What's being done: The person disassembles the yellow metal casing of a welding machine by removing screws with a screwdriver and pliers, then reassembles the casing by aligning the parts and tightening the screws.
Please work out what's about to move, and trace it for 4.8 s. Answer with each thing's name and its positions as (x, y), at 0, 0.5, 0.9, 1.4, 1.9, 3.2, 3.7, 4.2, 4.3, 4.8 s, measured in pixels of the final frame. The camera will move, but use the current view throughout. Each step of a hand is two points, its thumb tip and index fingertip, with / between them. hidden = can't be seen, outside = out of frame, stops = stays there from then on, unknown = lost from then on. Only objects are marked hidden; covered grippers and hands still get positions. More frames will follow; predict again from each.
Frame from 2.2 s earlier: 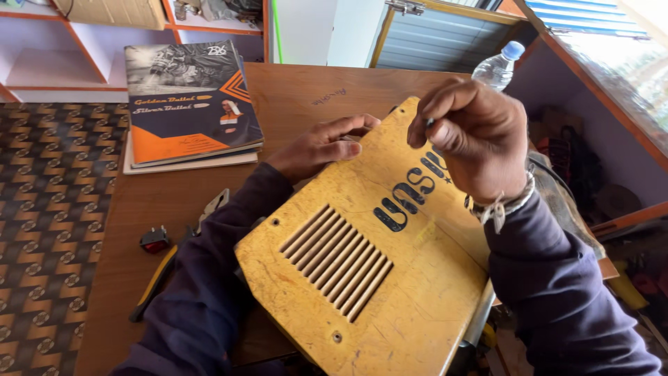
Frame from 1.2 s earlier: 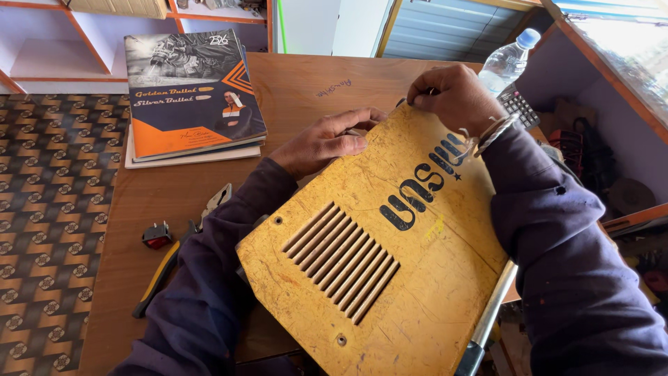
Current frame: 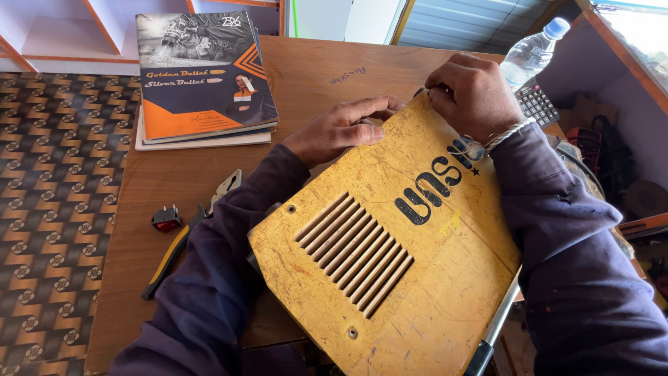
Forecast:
right hand: (436, 92)/(434, 83) (421, 89)/(444, 93) (425, 87)/(439, 84) (426, 82)/(439, 86) (422, 83)/(442, 91) (419, 81)/(442, 86) (423, 81)/(439, 79) (421, 82)/(444, 86) stops

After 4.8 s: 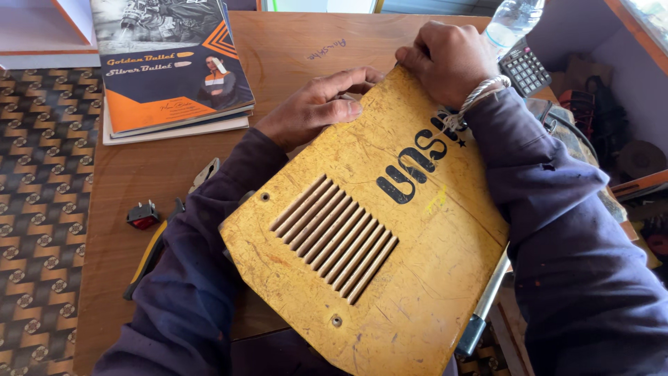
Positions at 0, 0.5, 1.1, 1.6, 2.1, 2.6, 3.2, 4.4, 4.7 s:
yellow welding machine: (374, 217) (376, 217) (379, 208) (375, 200) (379, 202) (379, 204) (378, 209) (387, 222) (391, 220)
small metal screw: hidden hidden hidden hidden hidden (588, 175) (550, 219) (347, 118) (344, 119)
left hand: (358, 108)/(384, 85) (355, 110)/(382, 86) (361, 109)/(384, 83) (363, 111)/(383, 83) (365, 113)/(384, 85) (358, 108)/(379, 81) (356, 109)/(377, 79) (347, 106)/(375, 78) (346, 105)/(371, 74)
right hand: (404, 54)/(426, 56) (412, 57)/(416, 53) (543, 88)/(548, 94) (585, 195)/(589, 186) (558, 182)/(565, 182) (608, 188)/(623, 188) (549, 235)/(561, 213) (357, 115)/(346, 103) (352, 119)/(348, 106)

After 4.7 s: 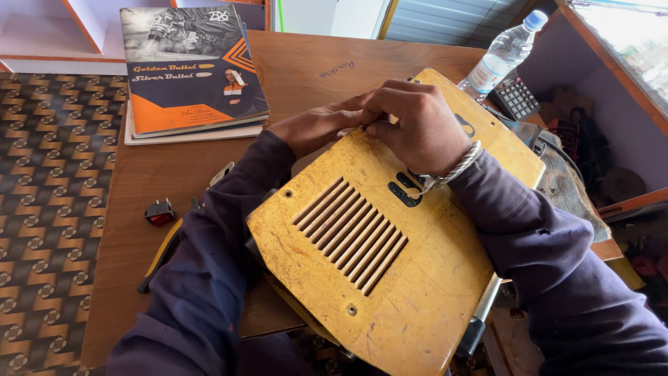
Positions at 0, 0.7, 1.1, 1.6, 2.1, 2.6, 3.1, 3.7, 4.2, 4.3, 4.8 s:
left hand: (363, 116)/(385, 91) (350, 142)/(382, 102) (351, 143)/(387, 105) (352, 140)/(385, 107) stops
right hand: (369, 128)/(367, 116) (369, 133)/(365, 120) (370, 132)/(365, 116) (353, 124)/(360, 117) (357, 122)/(358, 117) (355, 125)/(359, 114) (359, 123)/(366, 115) (364, 127)/(376, 113) (355, 123)/(366, 110) (357, 125)/(371, 114) (360, 127)/(373, 115)

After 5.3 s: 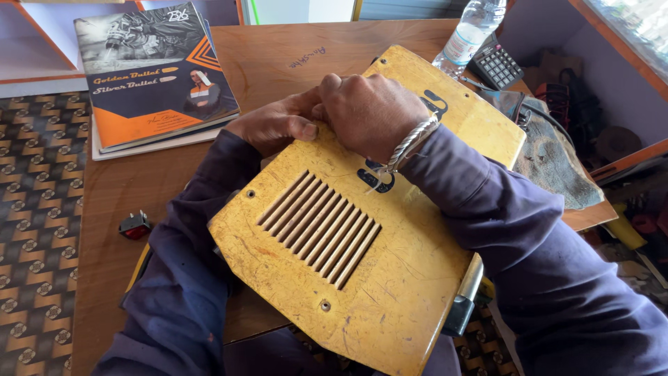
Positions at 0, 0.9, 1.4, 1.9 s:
yellow welding machine: (369, 211) (369, 211) (353, 196) (366, 196)
left hand: (310, 131)/(348, 94) (311, 133)/(347, 96) (301, 130)/(333, 102) (320, 127)/(350, 79)
right hand: (326, 110)/(341, 98) (320, 110)/(335, 102) (322, 104)/(331, 94) (565, 102)/(565, 94)

